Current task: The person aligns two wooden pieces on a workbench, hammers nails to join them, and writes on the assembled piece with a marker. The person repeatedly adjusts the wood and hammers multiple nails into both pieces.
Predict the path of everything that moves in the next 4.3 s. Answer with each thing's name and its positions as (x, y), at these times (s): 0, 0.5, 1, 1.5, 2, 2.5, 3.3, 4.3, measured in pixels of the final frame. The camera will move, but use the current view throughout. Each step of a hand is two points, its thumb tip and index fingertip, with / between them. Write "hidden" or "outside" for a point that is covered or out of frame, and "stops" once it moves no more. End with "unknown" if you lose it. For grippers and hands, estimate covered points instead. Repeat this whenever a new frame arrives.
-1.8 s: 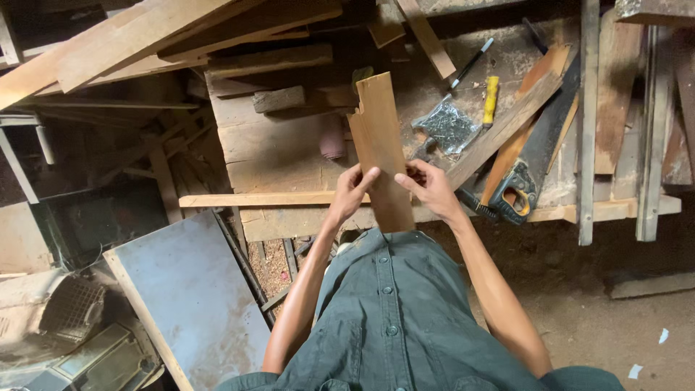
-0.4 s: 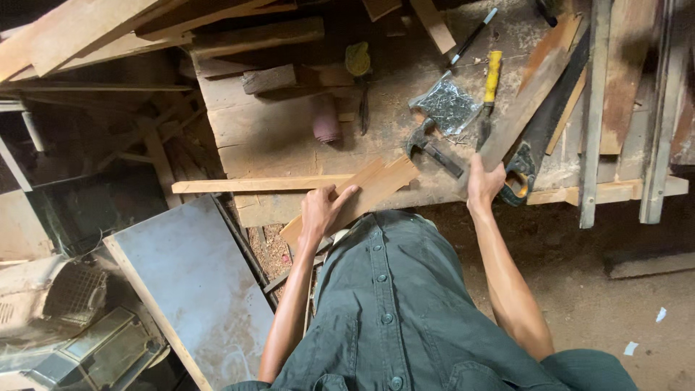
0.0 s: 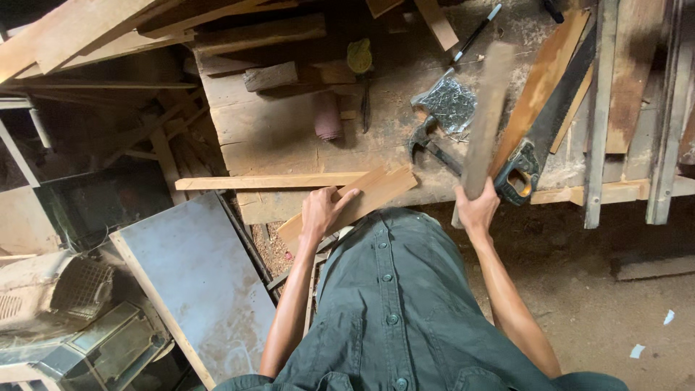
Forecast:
short flat wooden board with a jagged end: (350, 204) (336, 214) (296, 221) (269, 229) (257, 231) (264, 214) (282, 185) (261, 186)
weathered grey-brown wooden batten: (483, 133) (441, 135) (390, 131) (370, 123) (370, 123) (385, 106) (419, 199) (364, 348)
long thin pale wooden strip: (288, 181) (288, 181) (288, 181) (288, 181) (285, 161) (294, 117) stops
left hand: (357, 192)/(337, 204) (354, 209)/(328, 213) (308, 216)/(289, 219) (277, 224)/(258, 225) (263, 224)/(248, 225) (276, 211)/(256, 209) (299, 205)/(288, 179) (270, 201)/(272, 180)
right hand: (458, 184)/(473, 174) (434, 194)/(449, 184) (399, 180)/(415, 176) (360, 179)/(369, 152) (338, 178)/(339, 162) (386, 151)/(418, 140) (389, 248)/(408, 249) (352, 357)/(354, 365)

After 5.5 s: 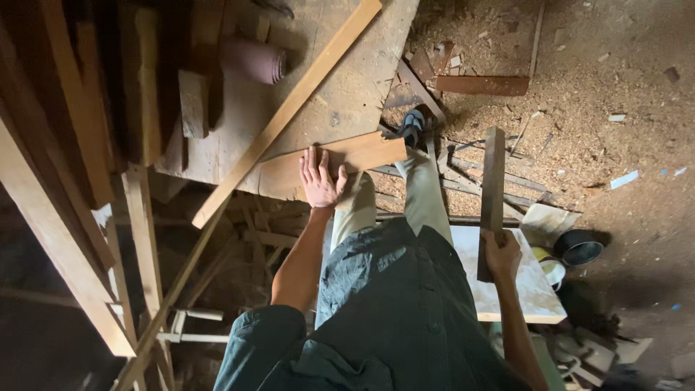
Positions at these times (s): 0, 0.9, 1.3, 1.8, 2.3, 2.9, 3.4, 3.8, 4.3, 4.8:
short flat wooden board with a jagged end: (332, 161) (328, 127) (334, 118) (334, 109) (344, 100) stops
weathered grey-brown wooden batten: (491, 202) (428, 153) (415, 148) (355, 97) (345, 85) (351, 87) (357, 74) (356, 67) (354, 88) (357, 98)
black claw hammer: hidden hidden hidden hidden hidden hidden hidden hidden (454, 33) (450, 138)
left hand: (342, 167)/(324, 153) (335, 143)/(312, 108) (340, 139)/(314, 106) (319, 114)/(312, 102) (354, 71)/(338, 49) (350, 79)/(343, 56) (354, 80)/(348, 56) (364, 80)/(347, 52) (365, 91)/(345, 60) (358, 86)/(343, 60)
right hand: (485, 231)/(495, 234) (416, 189)/(426, 189) (402, 189)/(413, 188) (339, 147)/(362, 141) (325, 141)/(348, 131) outside unknown

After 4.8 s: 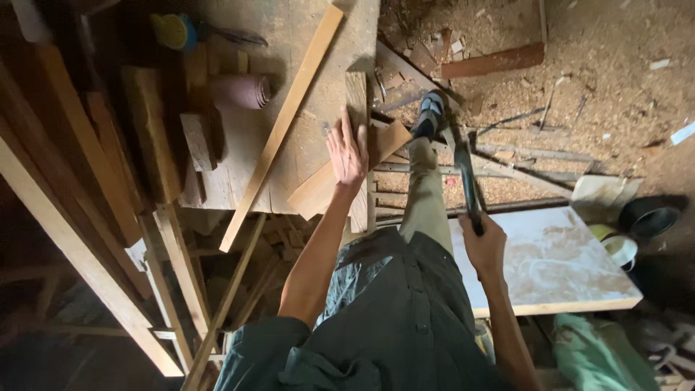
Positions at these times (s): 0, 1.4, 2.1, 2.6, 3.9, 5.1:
weathered grey-brown wooden batten: (358, 152) (368, 146) (365, 144) (368, 148) (358, 129) (358, 115)
black claw hammer: (467, 179) (437, 182) (451, 193) (458, 208) (483, 184) (419, 159)
left hand: (362, 130)/(340, 110) (368, 134)/(359, 108) (366, 131)/(360, 105) (370, 132)/(360, 105) (370, 119)/(351, 91) (357, 122)/(351, 93)
right hand: (462, 216)/(467, 224) (438, 216)/(443, 227) (438, 226)/(441, 236) (443, 214)/(449, 225) (427, 201)/(429, 200) (412, 200)/(418, 208)

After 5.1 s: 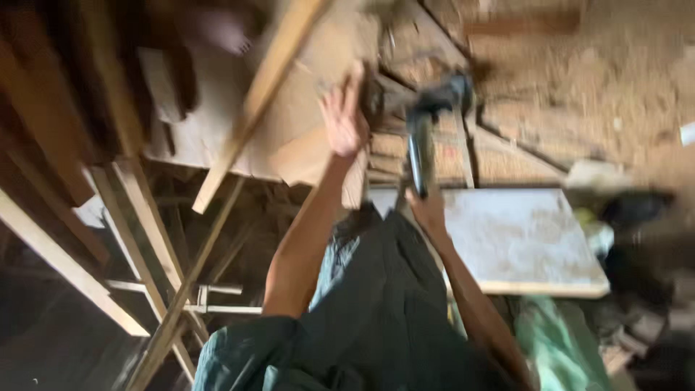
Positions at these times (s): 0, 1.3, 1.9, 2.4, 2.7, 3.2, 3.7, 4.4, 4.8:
short flat wooden board with a jagged end: (315, 150) (315, 150) (315, 150) (315, 150) (315, 150) (315, 150) (315, 150) (340, 164) (336, 165)
weathered grey-brown wooden batten: (359, 114) (354, 118) (356, 126) (349, 132) (352, 127) (291, 130) (251, 111) stops
black claw hammer: (419, 157) (419, 179) (409, 191) (399, 196) (426, 185) (456, 203) (453, 204) (452, 193) (451, 196)
left hand: (357, 122)/(354, 90) (355, 122)/(352, 86) (354, 122)/(351, 88) (353, 122)/(351, 85) (369, 113)/(347, 82) (312, 122)/(286, 81) (314, 141)/(299, 114) (345, 177)/(339, 164) (352, 166)/(347, 137)
right hand: (408, 201)/(413, 209) (412, 221)/(419, 234) (405, 227)/(414, 228) (400, 215)/(408, 220) (420, 217)/(423, 229) (448, 236)/(451, 250) (444, 239)/(444, 245) (452, 227)/(456, 228) (445, 231)/(448, 236)

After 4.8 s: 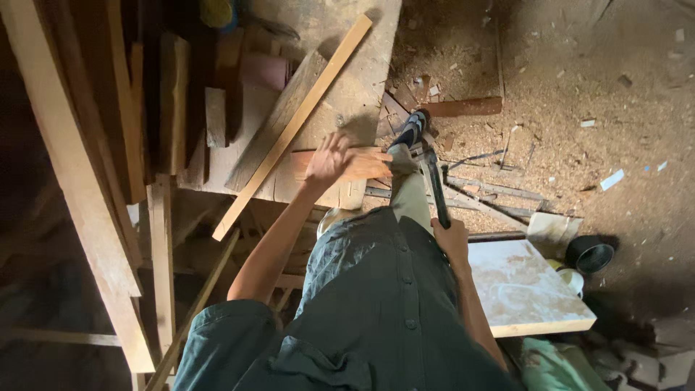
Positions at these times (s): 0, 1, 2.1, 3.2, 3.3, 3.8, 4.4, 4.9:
short flat wooden board with a jagged end: (342, 164) (341, 152) (342, 150) (341, 149) (345, 147) (336, 151) (393, 153) (405, 133)
black claw hammer: (437, 190) (426, 209) (440, 218) (405, 177) (411, 188) (430, 225) (465, 190) (529, 122)
left hand: (355, 160)/(352, 137) (357, 167)/(362, 139) (361, 161)/(364, 133) (360, 160)/(363, 132) (362, 161)/(365, 133) (354, 172)/(355, 129) (400, 115)/(412, 143) (409, 99)/(413, 102)
right hand: (433, 220)/(436, 229) (404, 217)/(406, 227) (427, 235)/(427, 245) (408, 205)/(413, 214) (417, 217)/(422, 226) (422, 245)/(430, 258) (451, 212)/(461, 226) (526, 151)/(535, 165)

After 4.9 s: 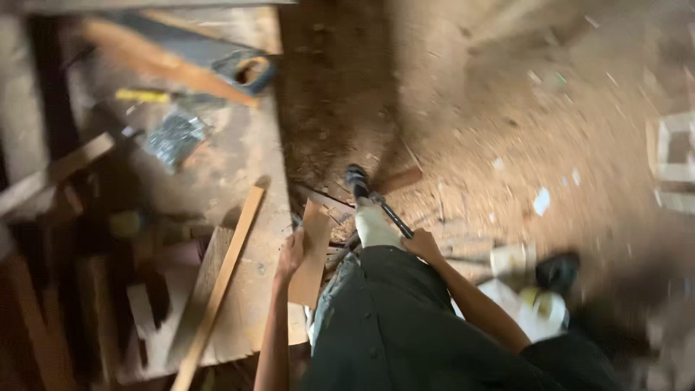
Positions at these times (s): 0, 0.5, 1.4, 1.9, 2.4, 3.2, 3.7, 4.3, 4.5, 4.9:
short flat wooden board with a jagged end: (311, 254) (308, 209) (290, 218) (267, 197) (266, 201) (259, 182) (262, 188) (257, 185) (258, 183) (261, 174)
black claw hammer: (395, 218) (370, 152) (290, 158) (266, 142) (244, 141) (178, 175) stops
left hand: (306, 228)/(311, 227) (284, 201)/(296, 201) (270, 225)/(278, 216) (251, 203)/(268, 204) (247, 208)/(264, 205) (253, 176)/(259, 175) (251, 180)/(268, 174) (241, 178)/(250, 160) (240, 177)/(257, 161) (241, 186)/(256, 161)
right hand: (403, 238)/(413, 244) (393, 167)/(403, 167) (328, 154)/(340, 148) (309, 133)/(318, 124) (277, 117)/(274, 107) (230, 176)/(232, 168) (240, 184)/(233, 180) (239, 186)/(218, 182) (230, 182)/(194, 172) (219, 167)/(217, 166)

